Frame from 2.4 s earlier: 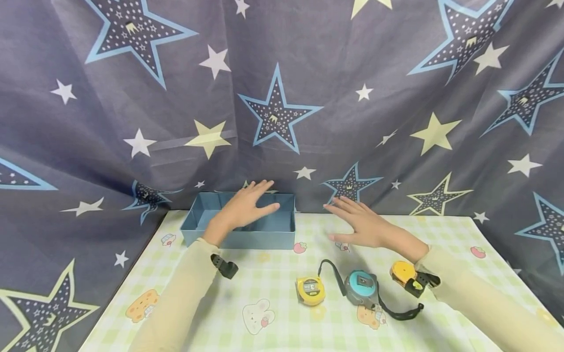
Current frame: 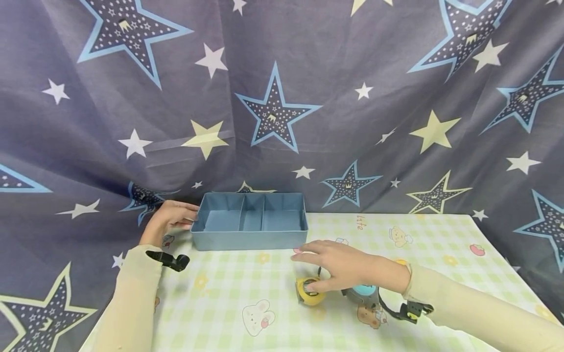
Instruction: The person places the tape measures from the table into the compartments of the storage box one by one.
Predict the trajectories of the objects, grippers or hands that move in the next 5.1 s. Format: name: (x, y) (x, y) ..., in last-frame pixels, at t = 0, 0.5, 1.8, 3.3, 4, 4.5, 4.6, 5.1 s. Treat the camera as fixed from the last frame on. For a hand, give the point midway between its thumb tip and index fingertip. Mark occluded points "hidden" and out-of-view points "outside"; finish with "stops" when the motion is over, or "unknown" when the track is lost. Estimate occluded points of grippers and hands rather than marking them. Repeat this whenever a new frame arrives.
blue storage box with compartments: (250, 222) (270, 222) (296, 222) stops
left hand: (194, 212) (212, 212) (238, 212) (239, 208) stops
right hand: (291, 270) (289, 275) (293, 294) (298, 297) (299, 297) (299, 296) stops

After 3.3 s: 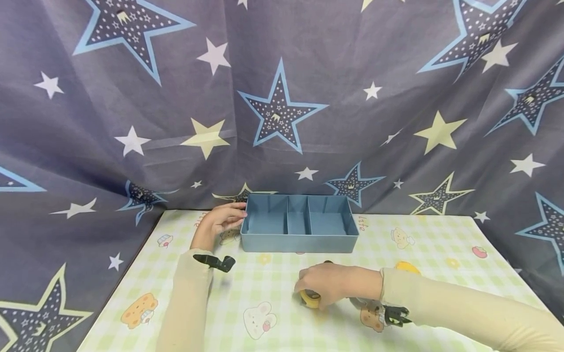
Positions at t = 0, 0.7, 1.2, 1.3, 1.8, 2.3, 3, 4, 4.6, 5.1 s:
yellow tape measure with black strap: (310, 296) (310, 295) (311, 295) (310, 294) (310, 293) (311, 292) (311, 286) (313, 262) (313, 252) (316, 243)
right hand: (302, 301) (303, 301) (303, 300) (302, 300) (300, 297) (302, 297) (304, 290) (306, 266) (304, 256) (306, 248)

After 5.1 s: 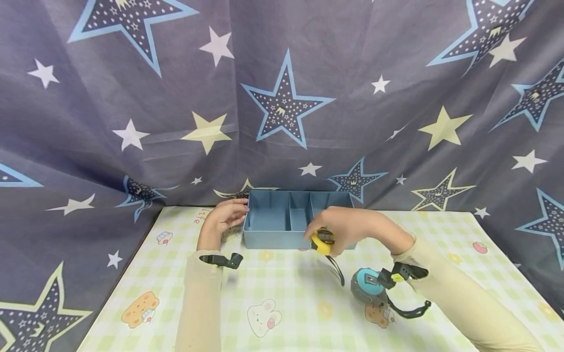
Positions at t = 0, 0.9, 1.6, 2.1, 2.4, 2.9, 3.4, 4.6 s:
yellow tape measure with black strap: (323, 241) (332, 210) (339, 184) (343, 174) (343, 183) (344, 192) (346, 197) (341, 200)
right hand: (312, 246) (318, 215) (327, 189) (331, 179) (331, 187) (333, 195) (335, 201) (330, 202)

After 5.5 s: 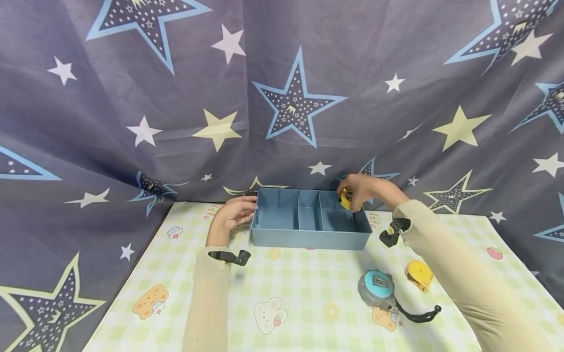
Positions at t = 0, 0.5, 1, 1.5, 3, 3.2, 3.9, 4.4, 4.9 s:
yellow tape measure with black strap: (347, 198) (348, 200) (346, 202) (344, 201) (342, 202) (342, 203) (339, 209) stops
right hand: (337, 201) (339, 201) (337, 203) (336, 203) (333, 203) (332, 204) (327, 208) stops

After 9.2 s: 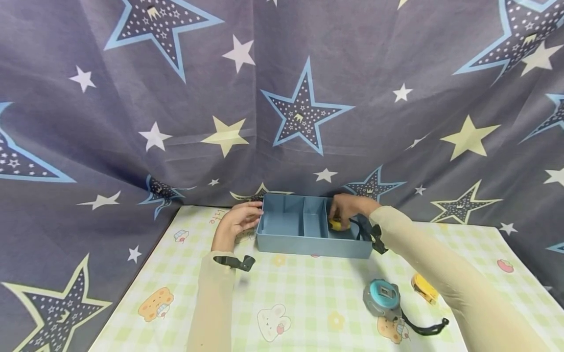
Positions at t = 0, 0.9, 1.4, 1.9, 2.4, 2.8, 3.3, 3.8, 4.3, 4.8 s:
right hand: (329, 223) (328, 222) (327, 223) (328, 222) (329, 215) (336, 211) (358, 210) (379, 235) (393, 263) (401, 273)

